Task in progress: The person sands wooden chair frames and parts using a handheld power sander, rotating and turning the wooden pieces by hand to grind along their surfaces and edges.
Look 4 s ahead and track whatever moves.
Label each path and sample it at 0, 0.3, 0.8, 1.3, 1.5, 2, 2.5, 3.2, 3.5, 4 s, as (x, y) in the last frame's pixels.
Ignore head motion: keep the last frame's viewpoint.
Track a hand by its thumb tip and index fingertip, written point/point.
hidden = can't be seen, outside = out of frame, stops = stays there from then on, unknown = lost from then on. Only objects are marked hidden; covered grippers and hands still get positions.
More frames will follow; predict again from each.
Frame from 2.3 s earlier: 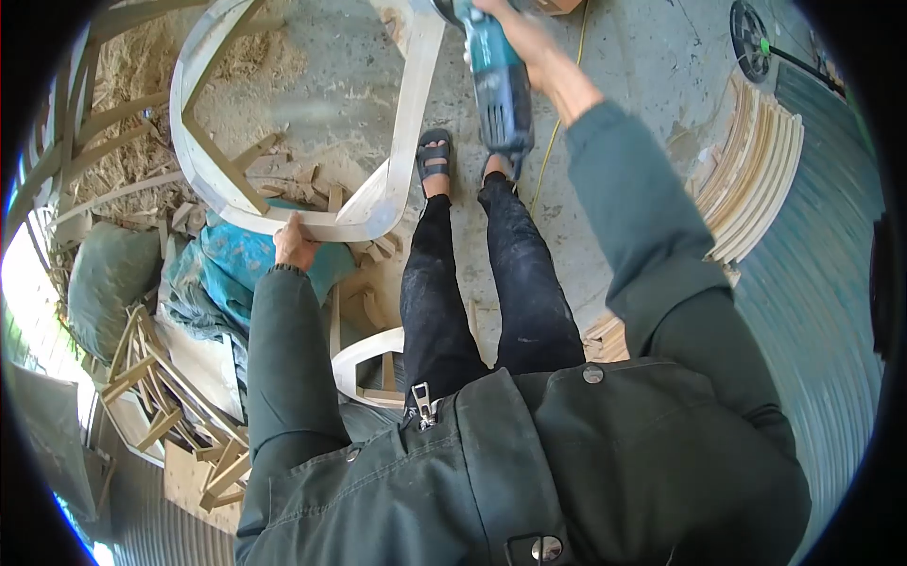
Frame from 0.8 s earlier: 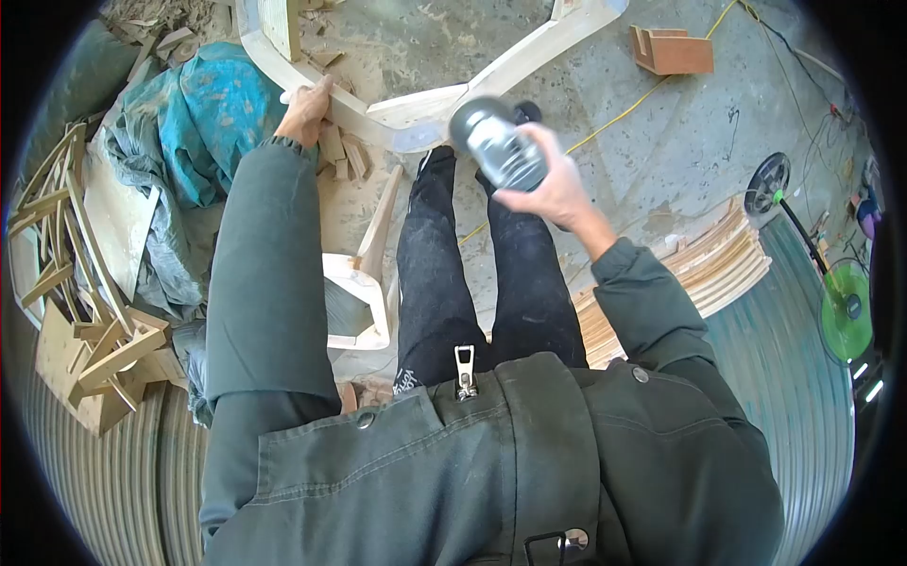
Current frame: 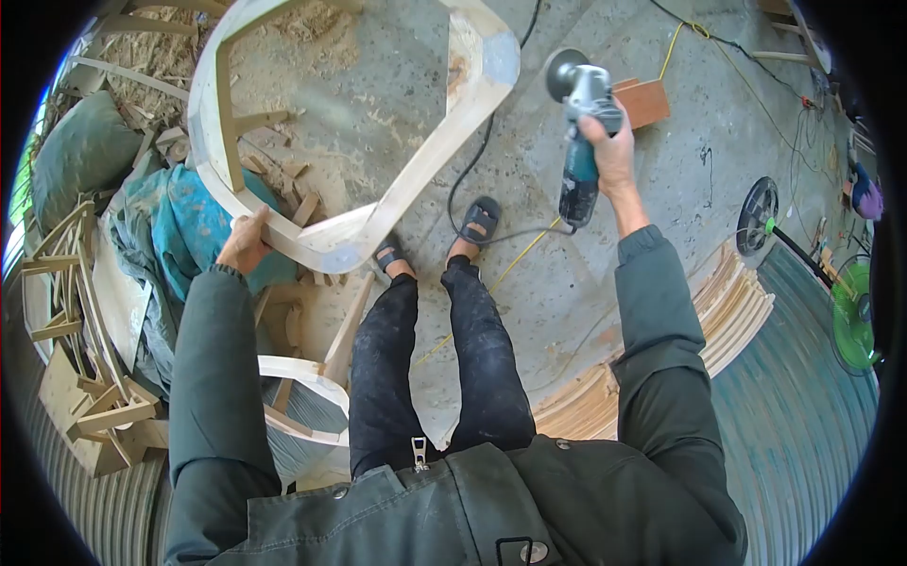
teal handheld power sander: (584, 134) (520, 142) (231, 68) (256, 36) (287, 28) (278, 37) (371, 50) (547, 144) (503, 207) (359, 404)
rounded wooden chair frame: (347, 125) (360, 107) (374, 110) (368, 110) (369, 110) (366, 110) (344, 99) (227, 37) (192, 36) (192, 36)
left hand: (266, 202)/(272, 211) (269, 205)/(276, 209) (302, 216)/(292, 218) (291, 212)/(271, 214) (291, 215)/(270, 215) (288, 214)/(266, 208) (265, 207)/(247, 205) (226, 142)/(199, 138) (429, 375)/(411, 368) (438, 420)/(439, 401)
right hand: (580, 119)/(588, 96) (532, 104)/(523, 96) (194, 71)/(253, 17) (215, 30)/outside (247, 12)/outside (238, 16)/outside (332, 46)/(426, 1) (527, 113)/(529, 77) (444, 198)/(447, 113) (360, 422)/(329, 377)

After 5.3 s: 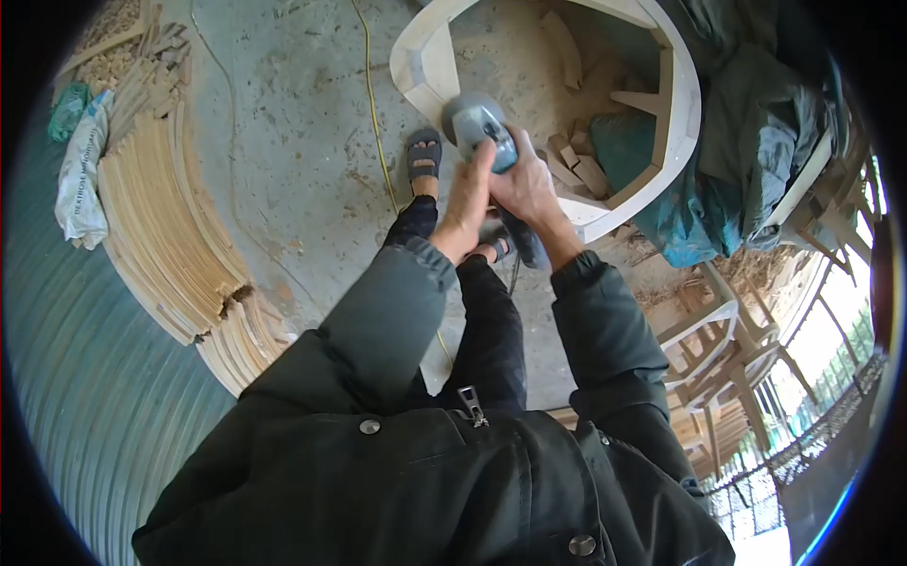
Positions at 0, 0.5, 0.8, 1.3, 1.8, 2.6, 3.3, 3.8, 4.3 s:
teal handheld power sander: (493, 158) (467, 140) (513, 197) (580, 154) (571, 143) (571, 154) (531, 130) (524, 119) (515, 122)
left hand: (485, 141)/(498, 155) (469, 132)/(478, 135) (508, 180)/(510, 214) (454, 28)/(419, 22) (446, 34)/(412, 23) (447, 34)/(410, 25) (433, 8)/(419, 16) (432, 8)/(442, 36) outside/(445, 19)
right hand: (472, 161)/(508, 128) (446, 151)/(488, 118) (499, 202)/(536, 178) (571, 91)/(552, 117) (547, 83)/(533, 123) (551, 92)/(537, 127) (539, 80)/(504, 109) (532, 64)/(503, 96) (530, 67)/(501, 97)

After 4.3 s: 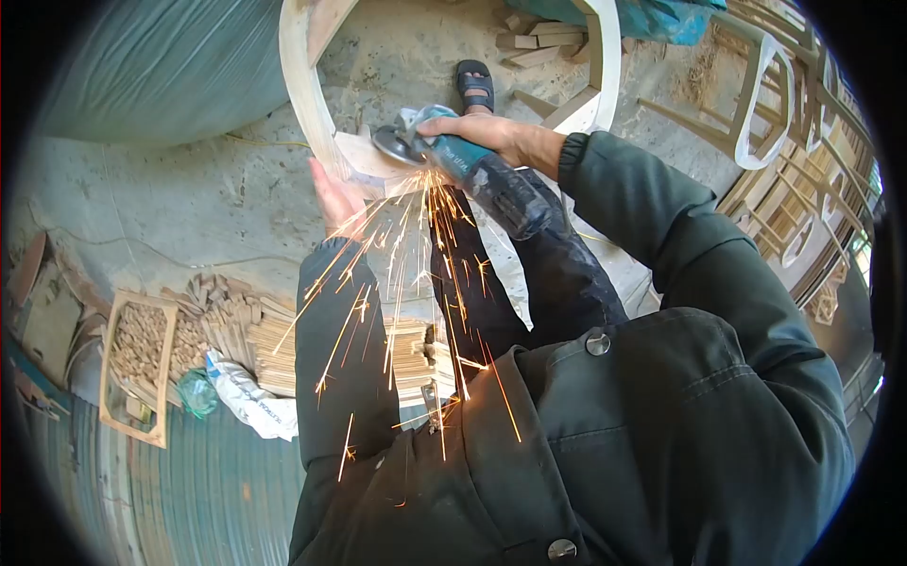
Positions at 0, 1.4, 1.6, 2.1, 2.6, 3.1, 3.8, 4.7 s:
teal handheld power sander: (465, 167) (464, 155) (438, 151) (456, 155) (392, 158) (373, 161) stops
rounded wooden chair frame: (451, 78) (450, 66) (449, 70) (449, 65) (452, 56) (449, 45) (445, 66) (445, 63)
right hand: (421, 125)/(435, 153) (415, 125)/(436, 139) (391, 124)/(409, 143) (407, 127)/(428, 146) (383, 97)/(360, 132) (367, 104)/(344, 135) stops

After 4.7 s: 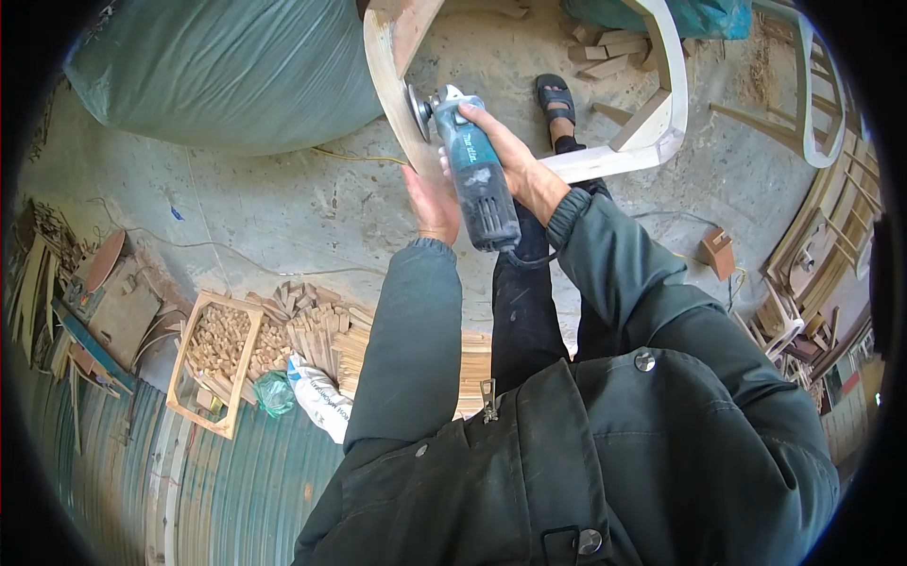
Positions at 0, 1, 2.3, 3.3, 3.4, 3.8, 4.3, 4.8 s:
teal handheld power sander: (471, 163) (463, 2) outside outside outside outside outside outside
rounded wooden chair frame: (524, 74) (535, 57) (521, 46) stops
left hand: (399, 163)/(434, 141) (453, 156)/(415, 156) outside outside outside outside outside outside
right hand: (464, 106)/(443, 134) (437, 13)/outside outside outside outside outside outside (426, 13)/outside

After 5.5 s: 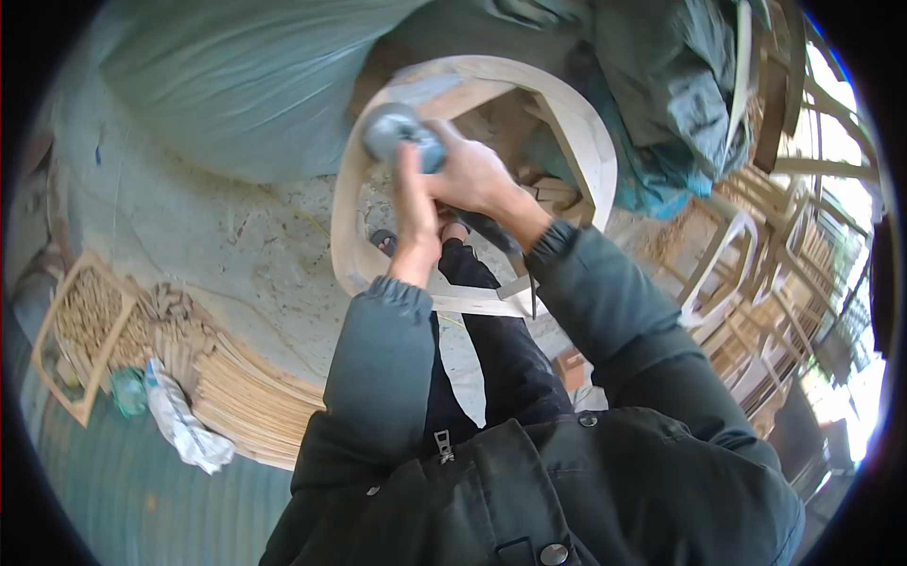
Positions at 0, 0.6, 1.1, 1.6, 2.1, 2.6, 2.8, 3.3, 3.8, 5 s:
teal handheld power sander: (422, 158) (571, 135) (605, 182) (601, 195) (609, 177) (590, 173) (570, 124) (602, 263) (529, 348) (521, 345)
left hand: (408, 143)/(434, 151) (594, 107)/(557, 123) (623, 166)/(594, 166) (619, 176)/(589, 170) (634, 154)/(602, 164) (614, 155)/(578, 169) (589, 89)/(564, 120) (634, 251)/(600, 259) (549, 353)/(520, 336) (537, 349)/(512, 333)
right hand: (407, 176)/(431, 130) (562, 117)/(582, 116) (607, 177)/(613, 166) (612, 179)/(619, 174) (611, 162)/(622, 155) (589, 161)/(607, 150) (564, 104)/(580, 101) (611, 246)/(612, 248) (531, 346)/(537, 338) (518, 348)/(535, 329)

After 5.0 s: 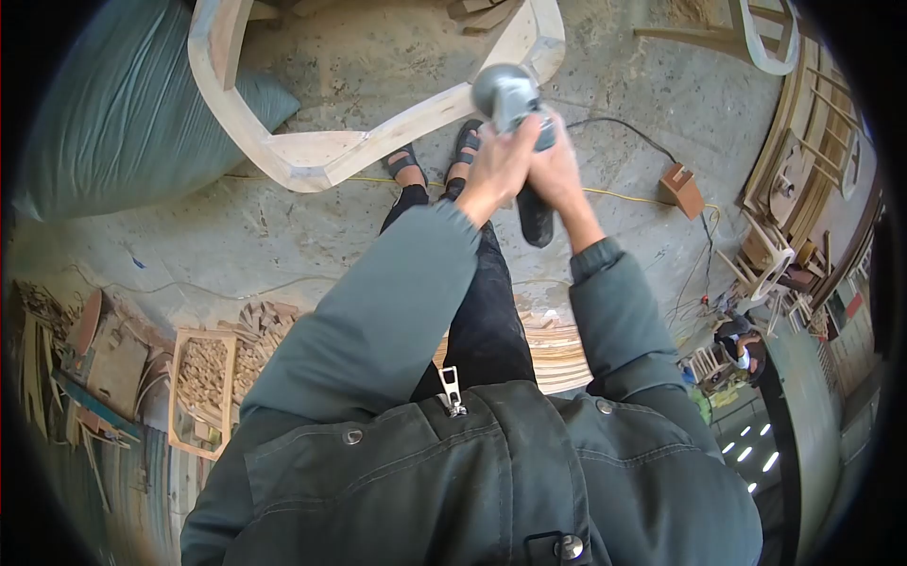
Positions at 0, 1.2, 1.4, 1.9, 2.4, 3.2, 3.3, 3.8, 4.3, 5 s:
teal handheld power sander: (520, 134) (280, 186) (324, 193) (514, 202) (640, 261) (602, 137) (604, 125) (609, 120) (613, 120) (514, 165)
rounded wooden chair frame: (371, 68) (371, 68) (371, 68) (371, 68) (326, 24) (312, 21) (314, 21) (318, 29) (308, 25) outside
left hand: (532, 120)/(511, 130) (250, 192)/(300, 175) (301, 201)/(349, 188) (505, 222)/(501, 213) (481, 127)/(442, 111) (519, 61)/(476, 33) (517, 62)/(473, 35) (520, 65)/(472, 37) (493, 59)/(452, 35) (527, 63)/(512, 72)
right hand: (506, 136)/(535, 106) (259, 209)/(286, 156) (308, 221)/(331, 166) (502, 242)/(541, 178) (634, 275)/(651, 244) (619, 109)/(591, 104) (619, 94)/(591, 93) (618, 87)/(593, 91) (625, 86)/(601, 92) (545, 150)/(519, 137)

